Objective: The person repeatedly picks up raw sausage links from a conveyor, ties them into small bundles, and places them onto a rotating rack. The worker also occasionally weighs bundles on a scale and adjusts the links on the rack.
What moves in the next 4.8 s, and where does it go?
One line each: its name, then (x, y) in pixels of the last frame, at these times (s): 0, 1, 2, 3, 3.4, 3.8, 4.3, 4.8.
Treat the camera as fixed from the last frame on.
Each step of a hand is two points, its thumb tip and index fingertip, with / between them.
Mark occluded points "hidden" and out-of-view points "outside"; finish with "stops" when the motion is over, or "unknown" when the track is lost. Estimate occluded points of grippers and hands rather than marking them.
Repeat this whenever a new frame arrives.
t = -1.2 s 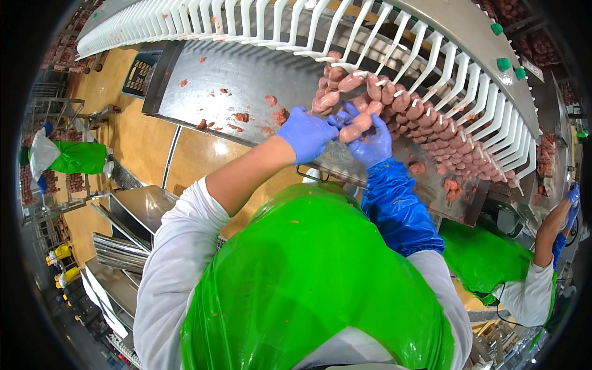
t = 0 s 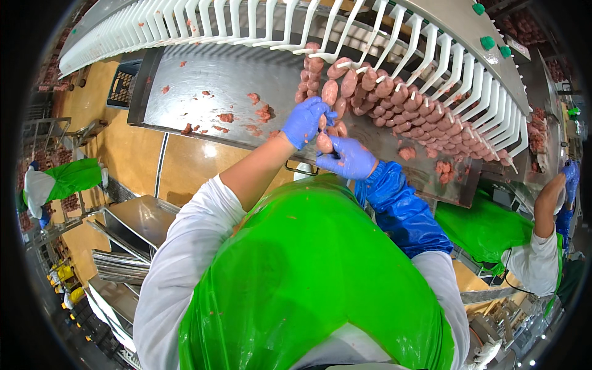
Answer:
short end strand of raw sausage links: (327, 113) (329, 118) (323, 84) stops
long strand of raw sausage links: hidden hidden hidden hidden (483, 159) (482, 158) (475, 183) (459, 160)
left hand: (324, 108)/(328, 113) (323, 97)/(328, 108) (317, 121)/(319, 117) (429, 132)/(433, 123) (410, 146)/(408, 134) (455, 167)/(461, 157) (477, 194)/(469, 202) (445, 165)/(452, 167)
right hand: (324, 150)/(326, 142) (332, 152)/(328, 146) (439, 144)/(446, 136) (426, 156)/(428, 145) (461, 151)/(473, 150) (476, 164)/(472, 165) (472, 186)/(473, 184) (458, 182)/(461, 179)

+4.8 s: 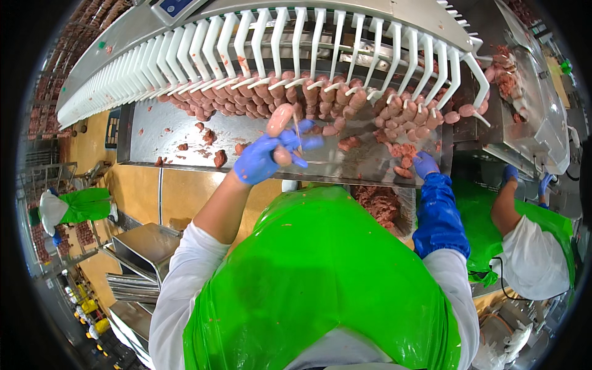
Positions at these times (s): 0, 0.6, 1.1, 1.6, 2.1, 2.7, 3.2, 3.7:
long strand of raw sausage links: (289, 125) (365, 173) (396, 157) (374, 166) (357, 153) (346, 144) (351, 155) (349, 162)
left hand: (285, 138)/(308, 137) (362, 189)/(367, 171) (344, 127)/(342, 125) (366, 148)/(363, 151) (344, 158)/(341, 158) (328, 148)/(339, 139) (339, 171)/(342, 170) (337, 174)/(334, 176)
right hand: (411, 158)/(417, 155) (397, 190)/(396, 196) (461, 195)/(459, 197) (405, 179)/(405, 173) (368, 152)/(363, 143) (366, 166)/(363, 155) (367, 167)/(367, 140) (366, 158)/(365, 147)

